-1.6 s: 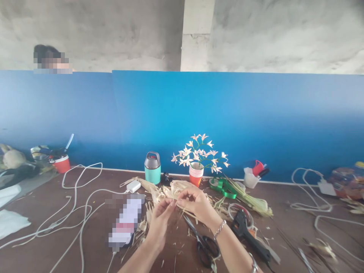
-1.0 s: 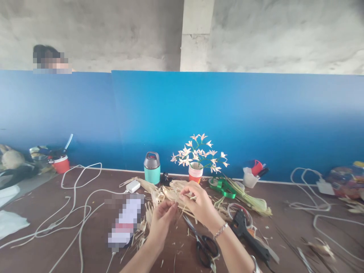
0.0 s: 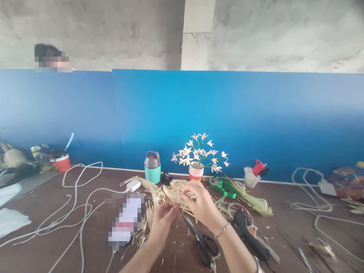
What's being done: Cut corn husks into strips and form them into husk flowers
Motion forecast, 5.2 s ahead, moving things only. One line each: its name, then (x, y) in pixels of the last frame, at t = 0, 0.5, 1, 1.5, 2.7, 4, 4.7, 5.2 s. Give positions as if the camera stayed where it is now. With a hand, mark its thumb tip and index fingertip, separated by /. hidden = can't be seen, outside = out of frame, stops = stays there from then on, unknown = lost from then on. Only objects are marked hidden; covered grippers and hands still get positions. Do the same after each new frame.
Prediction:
corn husk flower with thin stem: (179, 202) (179, 202) (179, 202) (179, 202) (180, 204) (187, 207) (184, 212) (184, 214)
left hand: (180, 203)/(177, 212) (180, 204)/(177, 212) (180, 204)/(178, 212) (180, 204)/(178, 212) (180, 205)/(179, 210) (182, 212)/(184, 209) (183, 215)/(183, 216) (185, 217)/(184, 217)
right hand: (187, 195)/(183, 197) (187, 195)/(182, 197) (186, 195)/(183, 198) (186, 194)/(183, 197) (185, 197)/(184, 198) (186, 212)/(185, 214) (184, 216)/(185, 221) (186, 216)/(183, 221)

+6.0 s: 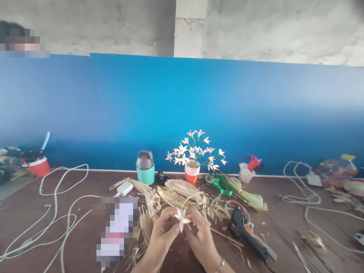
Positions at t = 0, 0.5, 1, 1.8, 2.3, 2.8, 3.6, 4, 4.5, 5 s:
left hand: (182, 223)/(181, 217) (181, 221)/(180, 223) (181, 222)/(181, 217) (177, 215)/(175, 221) (175, 216)/(176, 221) (181, 221)/(181, 221) (180, 220)/(180, 221) (174, 217)/(175, 216) stops

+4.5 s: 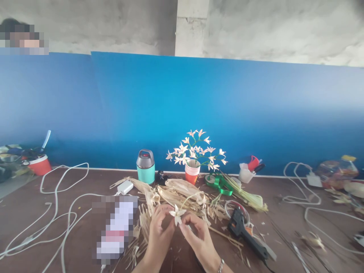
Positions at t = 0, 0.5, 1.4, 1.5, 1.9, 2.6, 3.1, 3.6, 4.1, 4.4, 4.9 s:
corn husk flower with thin stem: (177, 214) (179, 214) (181, 216) (181, 216) (181, 217) (187, 224) (187, 224) (184, 221) (178, 214) stops
left hand: (174, 217)/(176, 217) (174, 218)/(176, 219) (176, 219)/(177, 221) (177, 219)/(178, 221) (176, 220)/(179, 220) (183, 227)/(185, 231) (183, 230)/(187, 234) (182, 222)/(182, 227) (176, 217)/(177, 218) (171, 216)/(174, 218) (172, 217)/(174, 217)
right hand: (181, 222)/(183, 231) (182, 220)/(184, 229) (182, 218)/(182, 226) (181, 218)/(183, 226) (190, 211)/(185, 218) (187, 218)/(190, 225) (187, 219)/(188, 227) (189, 211)/(190, 221) (187, 211)/(189, 224) (183, 220)/(183, 227) (178, 224)/(180, 229)

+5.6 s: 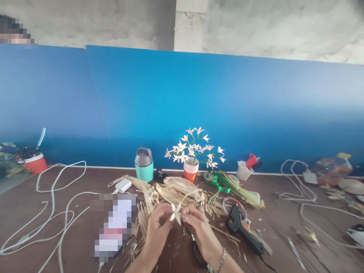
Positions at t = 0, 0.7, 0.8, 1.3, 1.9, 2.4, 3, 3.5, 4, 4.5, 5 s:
right hand: (181, 214)/(183, 220) (175, 219)/(175, 224) (175, 218)/(177, 223) (175, 220)/(177, 227) (174, 221)/(177, 224) (185, 212)/(184, 224) (180, 217)/(182, 225) (179, 218)/(181, 226) (178, 217)/(181, 227) (178, 219)/(180, 230) (176, 221)/(179, 231)

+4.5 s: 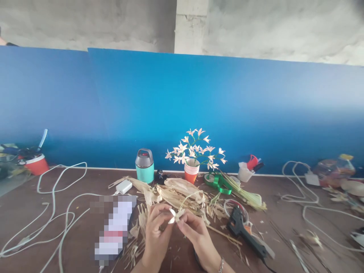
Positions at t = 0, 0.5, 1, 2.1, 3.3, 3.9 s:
right hand: (178, 221)/(181, 232) (177, 223)/(179, 233) (185, 214)/(186, 220) (181, 215)/(183, 220) (183, 217)/(184, 225) (181, 218)/(182, 226)

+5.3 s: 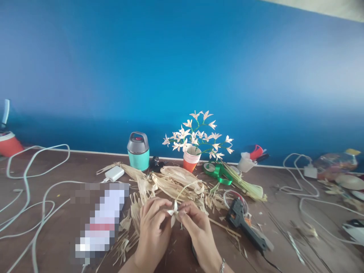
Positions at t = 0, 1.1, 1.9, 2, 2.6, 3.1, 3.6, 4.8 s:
corn husk flower with thin stem: (175, 212) (172, 209) (178, 208) (179, 209) (177, 210) (177, 211) (181, 206) (184, 201)
left hand: (167, 214)/(172, 222) (168, 208)/(170, 216) (176, 212)/(175, 208) (176, 212)/(175, 209) (174, 211)/(176, 213) (175, 213)/(178, 214) (176, 211)/(176, 209) (172, 209)/(176, 209)
right hand: (179, 210)/(179, 220) (179, 212)/(182, 222) (177, 212)/(174, 219) (175, 212)/(172, 218) (175, 216)/(174, 218) (176, 216)/(173, 218) (181, 210)/(179, 214) (183, 205)/(180, 208)

